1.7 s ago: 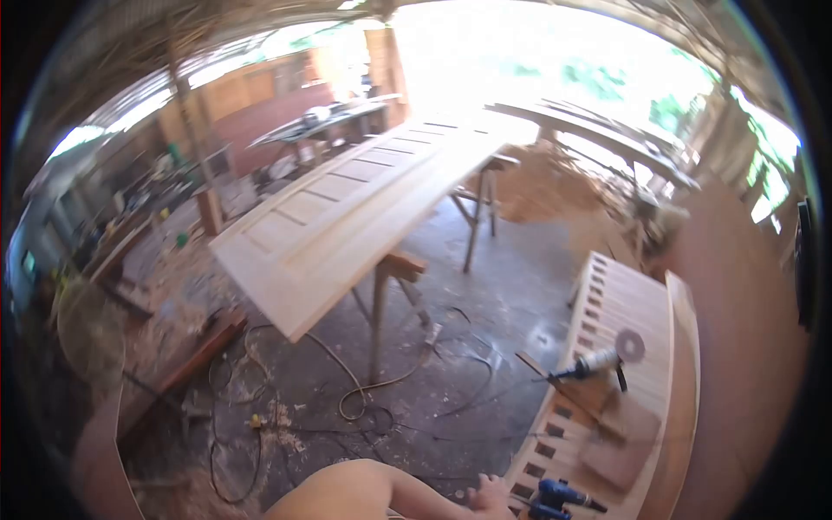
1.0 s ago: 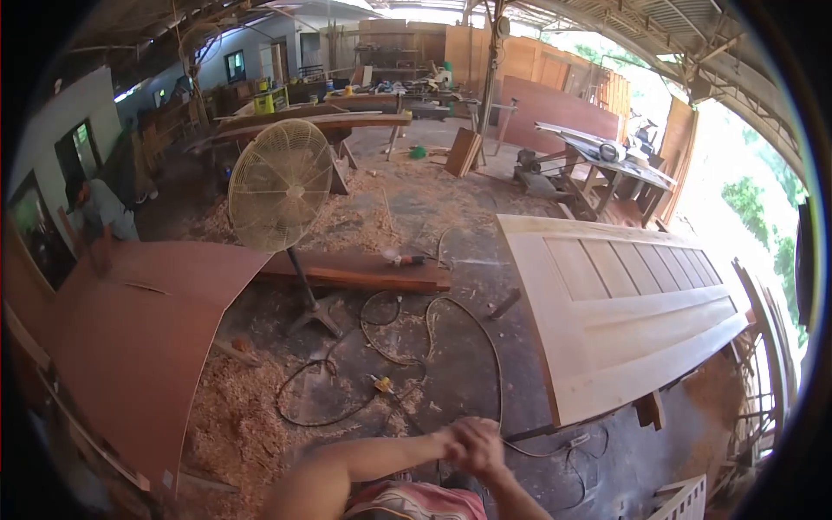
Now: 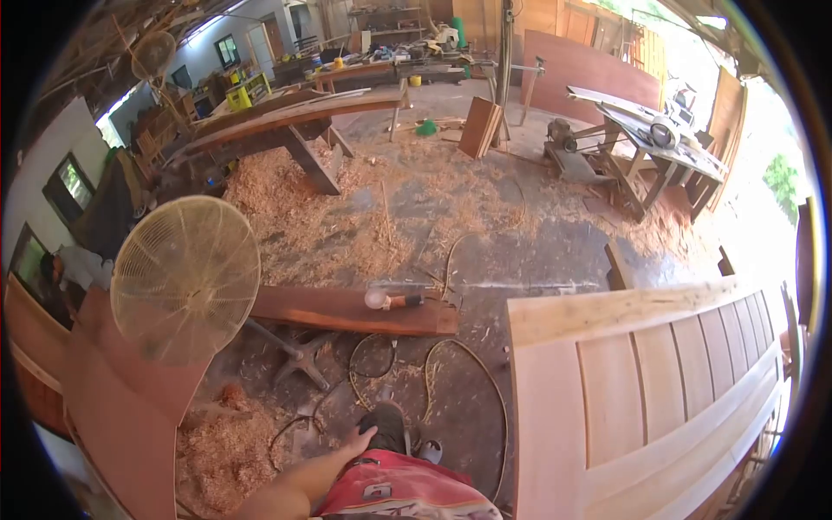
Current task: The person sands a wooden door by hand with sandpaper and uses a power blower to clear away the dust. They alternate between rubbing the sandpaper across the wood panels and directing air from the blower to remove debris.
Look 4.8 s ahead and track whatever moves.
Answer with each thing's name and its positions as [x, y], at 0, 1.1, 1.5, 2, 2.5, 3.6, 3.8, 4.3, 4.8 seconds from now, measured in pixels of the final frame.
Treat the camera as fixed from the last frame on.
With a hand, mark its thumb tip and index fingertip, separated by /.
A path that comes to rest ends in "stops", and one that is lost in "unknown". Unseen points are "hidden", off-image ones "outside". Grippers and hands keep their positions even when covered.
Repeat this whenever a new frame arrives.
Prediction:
dark reddish-brown sandpaper piece: hidden hidden hidden [644, 134] [644, 134] [644, 134] [644, 134] [678, 151] [712, 173]
left hand: [378, 427]/[365, 423] [443, 228]/[439, 225] [535, 175]/[535, 179] [568, 146]/[575, 152] [632, 142]/[635, 153] [683, 159]/[677, 152] [690, 158]/[687, 160] [641, 136]/[639, 132] [709, 170]/[710, 171]
right hand: [465, 473]/[465, 464] [486, 174]/[479, 181] [568, 186]/[569, 199] [602, 124]/[601, 130] [630, 160]/[634, 166] [687, 218]/[683, 224] [695, 223]/[692, 229] [710, 202]/[710, 208] [721, 196]/[720, 200]

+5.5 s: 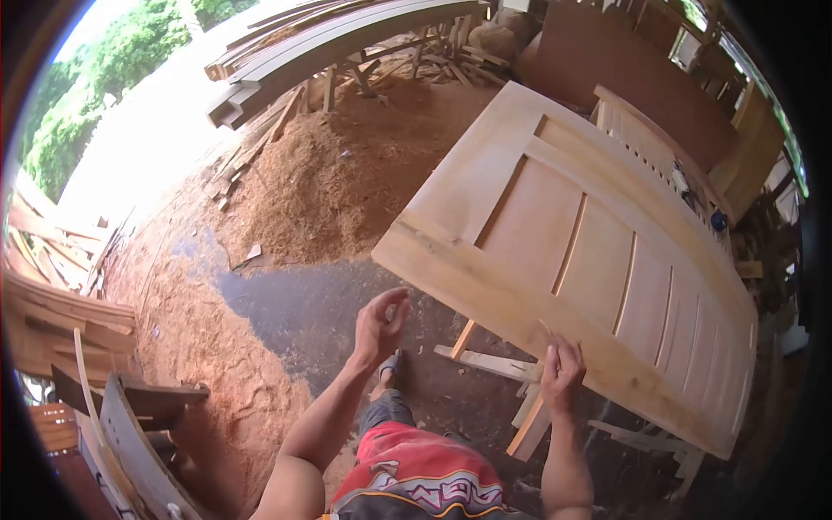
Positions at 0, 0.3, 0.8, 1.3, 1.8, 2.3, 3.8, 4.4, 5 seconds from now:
dark reddish-brown sandpaper piece: [551, 338] [487, 243] [526, 267] [564, 305] [636, 348] [597, 312] [660, 358] [695, 393] [700, 396]
left hand: [406, 302]/[405, 293] [400, 214]/[403, 218] [398, 218]/[398, 217] [462, 208]/[454, 190] [467, 208]/[464, 190] [542, 279]/[544, 249] [655, 380]/[664, 363] [687, 409]/[697, 394] [694, 408]/[701, 398]
right hand: [551, 346]/[550, 331] [477, 250]/[481, 236] [508, 268]/[513, 260] [543, 290]/[553, 284] [612, 335]/[615, 329] [608, 305]/[601, 302] [683, 403]/[695, 387] [699, 414]/[709, 404] [715, 429]/[722, 424]

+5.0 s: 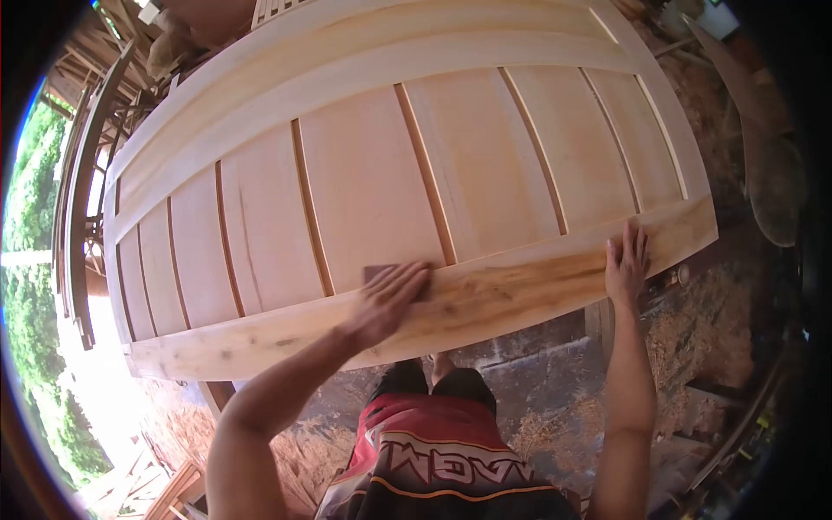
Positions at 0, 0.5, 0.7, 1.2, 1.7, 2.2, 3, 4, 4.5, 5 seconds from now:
dark reddish-brown sandpaper piece: [393, 279] [417, 270] [565, 227] [628, 219] [640, 215] [687, 193] [680, 201] [674, 199] [594, 223] [552, 237]
left hand: [408, 300]/[420, 267] [433, 293]/[439, 263] [584, 254]/[589, 220] [634, 245]/[642, 217] [641, 235]/[649, 218] [693, 213]/[698, 200] [687, 214]/[688, 198] [680, 216]/[687, 198] [598, 243]/[608, 216] [560, 256]/[570, 229]
right hand: [609, 242]/[628, 221] [609, 241]/[630, 221] [613, 242]/[633, 220] [695, 205]/[706, 199] stops

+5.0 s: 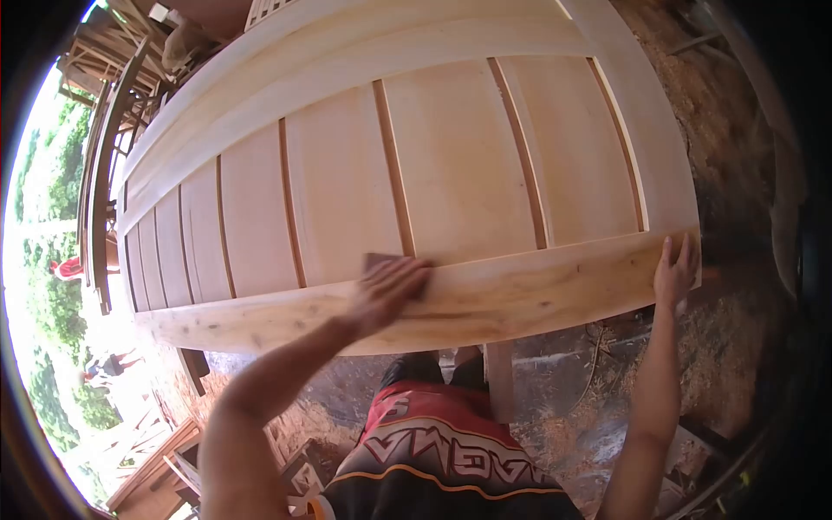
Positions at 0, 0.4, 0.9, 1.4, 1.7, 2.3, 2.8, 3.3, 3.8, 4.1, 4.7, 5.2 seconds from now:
dark reddish-brown sandpaper piece: [394, 274] [559, 267] [580, 260] [660, 269] [693, 238] [660, 182] [661, 181] [670, 196] [663, 180] [647, 118] [628, 59] [665, 189]
left hand: [406, 293]/[420, 267] [570, 303]/[590, 267] [599, 280]/[605, 243] [663, 287]/[654, 258] [669, 261]/[662, 241] [658, 239]/[652, 232] [644, 237]/[640, 237] [596, 230]/[565, 237] [584, 226]/[553, 240] stops
right hand: [667, 241]/[688, 234] [668, 238]/[688, 232] [666, 262]/[685, 243] [659, 326]/[678, 273] [689, 250]/[688, 220] [663, 188]/[653, 198] [662, 202]/[650, 205] [677, 228]/[668, 232] [662, 201]/[647, 195] [640, 138]/[626, 126] [624, 97]/[611, 85] [660, 192]/[649, 188]

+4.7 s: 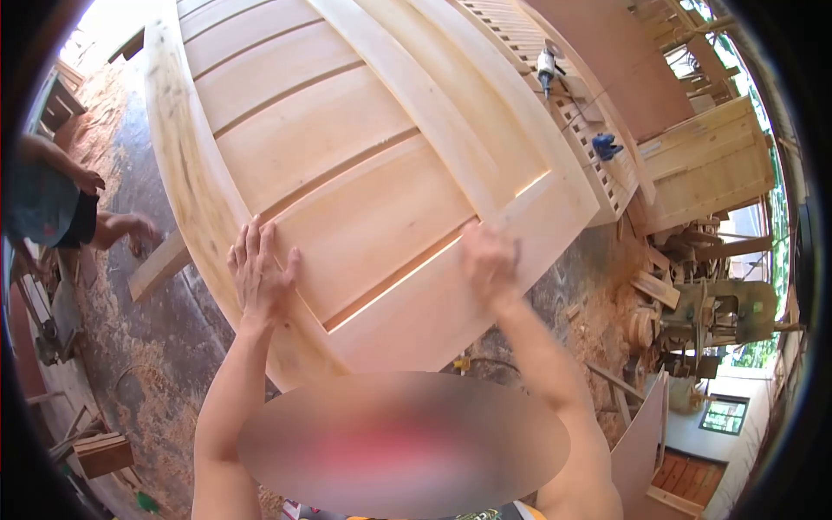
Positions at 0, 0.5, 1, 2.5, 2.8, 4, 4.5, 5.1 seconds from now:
dark reddish-brown sandpaper piece: [501, 247] [373, 323] [452, 278] [470, 262] [483, 241] [476, 176] [473, 174] [459, 146]
left hand: [292, 256]/[269, 228] [291, 251]/[267, 222] [289, 253]/[267, 224] [290, 254]/[268, 226] [295, 252]/[269, 229] [407, 250]/[369, 252] stops
right hand: [455, 258]/[459, 241] [365, 318]/[361, 303] [424, 268]/[430, 256] [440, 264]/[440, 255] [477, 251]/[474, 228] [492, 210]/[480, 210] [488, 206]/[478, 209] [470, 176]/[457, 177]

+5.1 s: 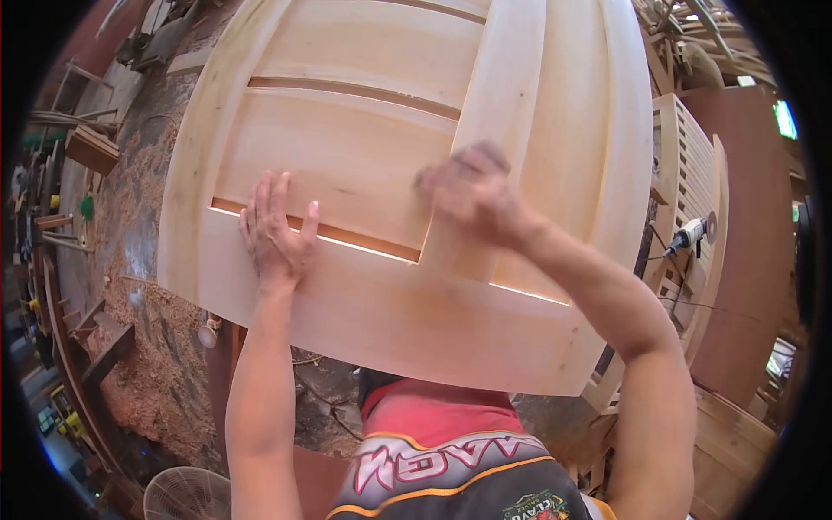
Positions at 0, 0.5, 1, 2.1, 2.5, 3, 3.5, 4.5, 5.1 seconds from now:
dark reddish-brown sandpaper piece: [473, 165] [477, 155] [486, 65] [475, 80] [469, 109] [500, 40] [494, 245] [503, 205] [474, 239]
left hand: [314, 207]/[285, 175] [309, 209]/[282, 176] [316, 205]/[282, 175] [488, 92]/[468, 64] [477, 123]/[462, 87] [509, 52]/[500, 37] [476, 274]/[511, 279] [480, 242]/[509, 251] [469, 275]/[504, 263]
right hand: [451, 206]/[436, 193] [457, 181]/[439, 173] [500, 52]/[481, 60] [593, 217]/[623, 194] stops

